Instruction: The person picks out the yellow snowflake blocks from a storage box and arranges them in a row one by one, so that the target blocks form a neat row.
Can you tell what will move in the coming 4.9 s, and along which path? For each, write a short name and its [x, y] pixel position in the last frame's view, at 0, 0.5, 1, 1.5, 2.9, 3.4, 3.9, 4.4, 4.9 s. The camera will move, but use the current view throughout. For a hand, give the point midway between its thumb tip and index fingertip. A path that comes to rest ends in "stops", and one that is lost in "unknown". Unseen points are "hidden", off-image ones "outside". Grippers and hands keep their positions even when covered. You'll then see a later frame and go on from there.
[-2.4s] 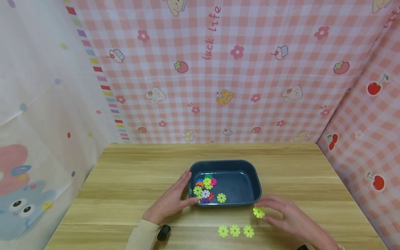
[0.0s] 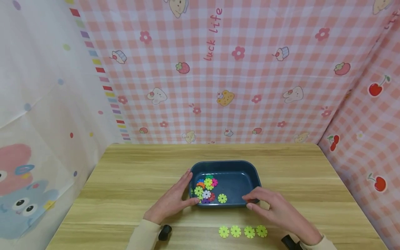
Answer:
yellow snowflake block: [208, 183] [208, 183] [208, 183] [208, 183] [208, 183] [208, 183] [212, 175] [220, 175] [229, 180]
right hand: [241, 198] [229, 183] [216, 173] [209, 172] [204, 181] [205, 181] [208, 174] [215, 174] [224, 179]

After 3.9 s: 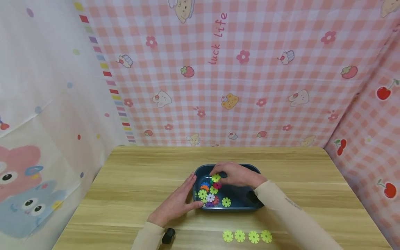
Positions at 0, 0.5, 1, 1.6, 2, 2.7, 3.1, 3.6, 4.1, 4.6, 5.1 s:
yellow snowflake block: [216, 178] [224, 178] [233, 183] [246, 190] [255, 197] [265, 209] [270, 217] [276, 227] [278, 232] [278, 234] [278, 236]
right hand: [212, 177] [219, 177] [228, 182] [239, 189] [249, 195] [260, 206] [263, 214] [267, 223] [269, 229] [269, 230] [267, 222]

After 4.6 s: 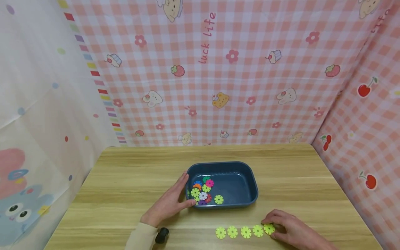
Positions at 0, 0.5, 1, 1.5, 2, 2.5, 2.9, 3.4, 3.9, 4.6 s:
right hand: [260, 225] [259, 218] [249, 200] [230, 189] [220, 188] [215, 190] stops

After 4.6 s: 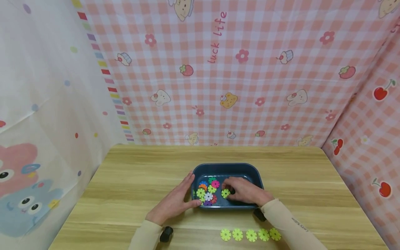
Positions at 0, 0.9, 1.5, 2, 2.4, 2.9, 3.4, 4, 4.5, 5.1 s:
yellow snowflake block: [226, 194] [229, 188] [236, 186] [245, 189] [254, 193] [266, 200] [278, 210] [287, 224] [288, 231] [288, 233]
right hand: [222, 191] [225, 186] [233, 184] [241, 187] [249, 191] [262, 197] [274, 207] [282, 222] [283, 227] [282, 228]

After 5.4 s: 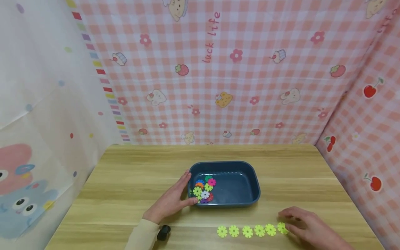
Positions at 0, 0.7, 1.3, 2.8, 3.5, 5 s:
yellow snowflake block: [198, 191] [198, 191] [198, 191] [196, 191] [197, 193] [206, 190]
right hand: [276, 218] [251, 193] [217, 183] [193, 187] [195, 190] [202, 188]

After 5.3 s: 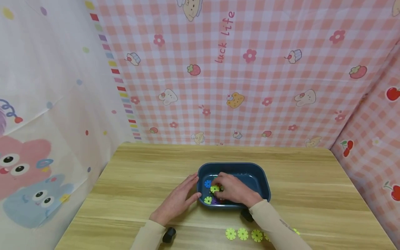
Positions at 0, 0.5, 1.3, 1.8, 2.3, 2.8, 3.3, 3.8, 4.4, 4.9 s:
yellow snowflake block: [215, 188] [219, 186] [234, 188] [245, 190] [261, 195] [277, 201] [294, 208] [305, 216] [309, 224] [307, 229]
right hand: [211, 187] [216, 185] [230, 187] [240, 190] [256, 194] [271, 199] [287, 206] [299, 213] [303, 221] [300, 226]

